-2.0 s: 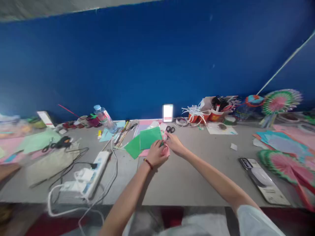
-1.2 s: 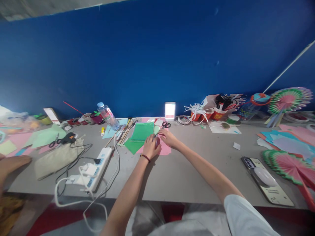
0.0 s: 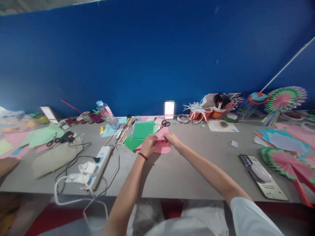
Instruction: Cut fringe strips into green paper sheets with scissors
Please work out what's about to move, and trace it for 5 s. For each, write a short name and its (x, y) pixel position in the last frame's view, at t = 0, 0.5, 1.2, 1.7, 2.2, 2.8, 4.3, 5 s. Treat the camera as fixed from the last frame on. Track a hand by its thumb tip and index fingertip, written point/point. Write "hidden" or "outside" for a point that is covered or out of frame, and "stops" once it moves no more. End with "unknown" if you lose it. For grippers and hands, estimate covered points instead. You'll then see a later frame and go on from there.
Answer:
pink paper sheet: (162, 141) (162, 140) (155, 138) (164, 133) (210, 172) (204, 161) (202, 150) (202, 150)
left hand: (157, 141)/(160, 140) (159, 138)/(161, 140) (145, 134)/(150, 134) (157, 138)/(161, 135) (168, 154)/(165, 141) (169, 150)/(166, 138) (169, 147)/(167, 138) (170, 149)/(170, 140)
right hand: (163, 135)/(162, 140) (164, 130)/(165, 133) (156, 123)/(158, 126) (166, 116)/(170, 118) (233, 171)/(232, 172) (226, 166)/(226, 160) (166, 110)/(181, 106) unknown

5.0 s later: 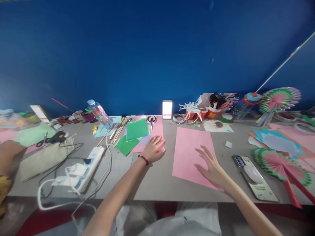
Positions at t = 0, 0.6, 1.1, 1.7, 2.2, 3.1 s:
pink paper sheet: (193, 156) (189, 167) (186, 176) (191, 179) (183, 166) (183, 183)
left hand: (164, 150)/(164, 140) (159, 152)/(162, 146) (162, 150)/(167, 158) (173, 158)/(173, 159) (159, 160)/(162, 156) (176, 179)/(176, 177)

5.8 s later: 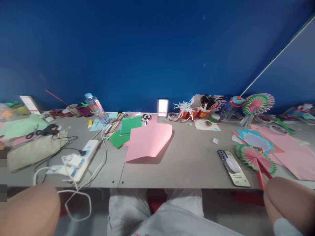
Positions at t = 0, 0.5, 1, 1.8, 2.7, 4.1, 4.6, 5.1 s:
pink paper sheet: (149, 142) (150, 139) (161, 162) (166, 166) (165, 181) (169, 141) (164, 132) (166, 133)

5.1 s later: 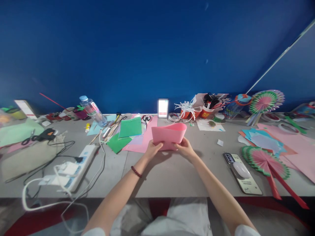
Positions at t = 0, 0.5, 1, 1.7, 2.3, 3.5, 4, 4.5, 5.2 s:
pink paper sheet: (168, 135) (172, 135) (173, 135) (173, 135) (173, 136) (171, 135) (164, 133) (159, 131) (158, 132)
left hand: (165, 142)/(165, 141) (168, 140)/(168, 139) (167, 139)/(169, 141) (168, 139)/(170, 141) (169, 141)/(169, 140) (167, 140)/(168, 140) (162, 137)/(161, 137) (156, 135)/(156, 136) (157, 134)/(157, 136)
right hand: (173, 144)/(172, 138) (174, 141)/(175, 141) (174, 141)/(176, 141) (173, 142)/(177, 145) (173, 142)/(175, 144) (172, 143)/(174, 144) (176, 139)/(177, 140) (174, 141)/(171, 140) (174, 141)/(172, 141)

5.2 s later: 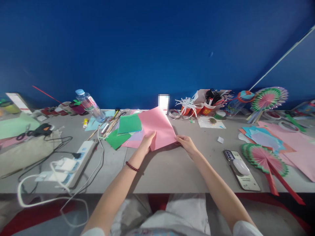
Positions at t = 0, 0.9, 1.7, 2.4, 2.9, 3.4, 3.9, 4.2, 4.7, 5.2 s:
right hand: (174, 137)/(172, 138) (175, 137)/(173, 138) (160, 147)/(161, 151) (160, 148)/(161, 152) (160, 148)/(161, 153) (175, 137)/(173, 138) (177, 137)/(175, 138) (177, 137)/(174, 139) (175, 140)/(175, 143) (175, 140)/(175, 144)

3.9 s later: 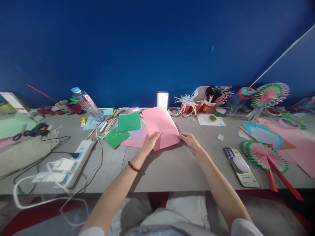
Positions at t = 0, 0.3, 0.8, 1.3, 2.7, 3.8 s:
pink paper sheet: (160, 128) (161, 128) (161, 129) (160, 127) (176, 144) (177, 145)
left hand: (160, 133)/(157, 134) (160, 132)/(159, 133) (160, 134)/(157, 133) (159, 131)/(159, 132) (173, 146)/(172, 148) (173, 147)/(175, 147)
right hand: (176, 135)/(175, 137) (176, 135)/(174, 137) (174, 138)/(175, 142) (174, 139)/(174, 142) (183, 132)/(183, 131) (183, 131)/(183, 132)

